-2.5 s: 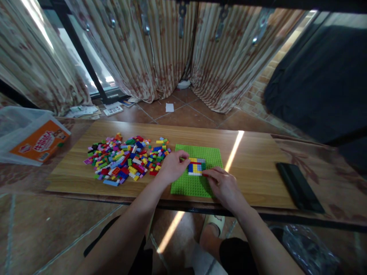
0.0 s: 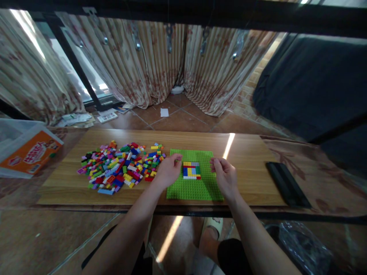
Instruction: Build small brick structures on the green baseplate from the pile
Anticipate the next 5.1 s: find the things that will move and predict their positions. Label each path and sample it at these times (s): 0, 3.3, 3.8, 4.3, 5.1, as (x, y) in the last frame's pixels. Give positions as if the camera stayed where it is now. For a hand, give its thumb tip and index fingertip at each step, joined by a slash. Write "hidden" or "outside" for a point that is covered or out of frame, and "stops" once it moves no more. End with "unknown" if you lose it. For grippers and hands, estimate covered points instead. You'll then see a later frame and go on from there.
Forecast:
right hand: (214, 159)/(209, 161) (191, 178)/(190, 166) (190, 178)/(189, 166) (189, 177)/(187, 165) (188, 178)/(186, 166)

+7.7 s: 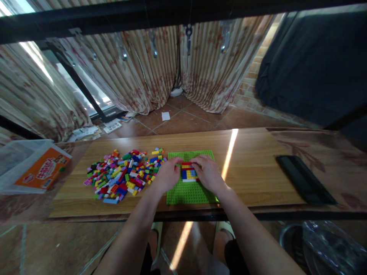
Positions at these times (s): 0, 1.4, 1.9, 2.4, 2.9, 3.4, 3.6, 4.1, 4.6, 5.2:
left hand: (177, 168)/(183, 161) (182, 163)/(185, 166) (180, 165)/(186, 165) (169, 162)/(176, 159) (133, 161)/(141, 159) (119, 171)/(123, 171) (127, 175)/(124, 174) (125, 178)/(127, 177) (147, 158)/(149, 152) (180, 169)/(184, 168)
right hand: (193, 163)/(189, 164) (192, 163)/(189, 165) (201, 157)/(197, 157) (201, 155)/(198, 155) (180, 164)/(177, 162) (164, 172)/(160, 171) (163, 173)/(159, 172) (165, 172)/(161, 171) (173, 167)/(170, 165) (191, 170)/(187, 169)

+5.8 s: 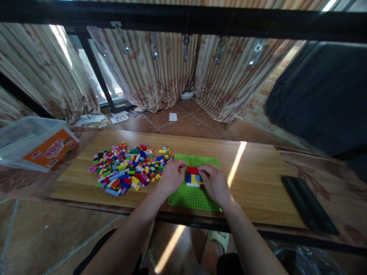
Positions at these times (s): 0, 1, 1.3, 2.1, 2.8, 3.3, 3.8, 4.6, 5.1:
small white brick: hidden hidden hidden hidden hidden hidden hidden (175, 175) (165, 178)
left hand: (183, 169)/(187, 166) (188, 169)/(189, 169) (188, 169)/(190, 169) (187, 170)/(189, 169) (124, 162)/(127, 161) (139, 169)/(136, 170) (137, 165)/(135, 167) (178, 171)/(178, 172) (168, 174)/(169, 175)
right hand: (201, 170)/(196, 172) (204, 167)/(202, 169) (201, 168)/(199, 168) (199, 168)/(198, 170) (202, 167)/(202, 169) (201, 168)/(201, 169) (201, 167)/(200, 169) (178, 169)/(177, 168) (168, 172)/(169, 171)

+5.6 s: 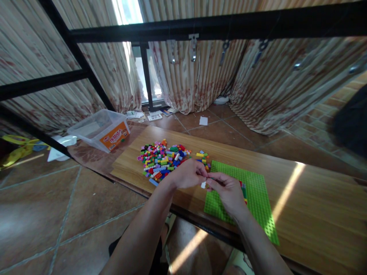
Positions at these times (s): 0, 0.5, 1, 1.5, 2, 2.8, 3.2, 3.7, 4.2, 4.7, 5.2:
small dark green brick: (207, 178) (201, 172) (204, 174) (204, 174) hidden hidden hidden hidden hidden hidden hidden
left hand: (207, 183)/(208, 183) (196, 170)/(200, 172) (169, 152)/(174, 150) (167, 152)/(169, 152) (166, 149)/(167, 150) (230, 181)/(228, 182) (225, 179)/(226, 182) (225, 178)/(227, 178) (227, 178)/(226, 176) (226, 179)/(227, 176) (224, 175)/(226, 173)
right hand: (206, 180)/(206, 176) (205, 179)/(201, 176) (208, 178)/(203, 172) (210, 177)/(204, 175) (213, 176)/(206, 174) (241, 186)/(236, 181) (249, 191)/(242, 191) (241, 186)/(238, 185) (245, 184)/(242, 183) (243, 184)/(240, 181) (248, 181)/(244, 182)

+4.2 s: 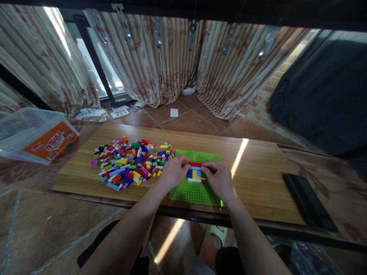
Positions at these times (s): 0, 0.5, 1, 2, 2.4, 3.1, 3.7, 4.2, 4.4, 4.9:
left hand: (188, 165)/(189, 163) (188, 166)/(190, 163) (185, 163)/(188, 161) (113, 177)/(115, 176) (130, 162)/(132, 162) (187, 173)/(188, 176) (189, 170)/(189, 172) stops

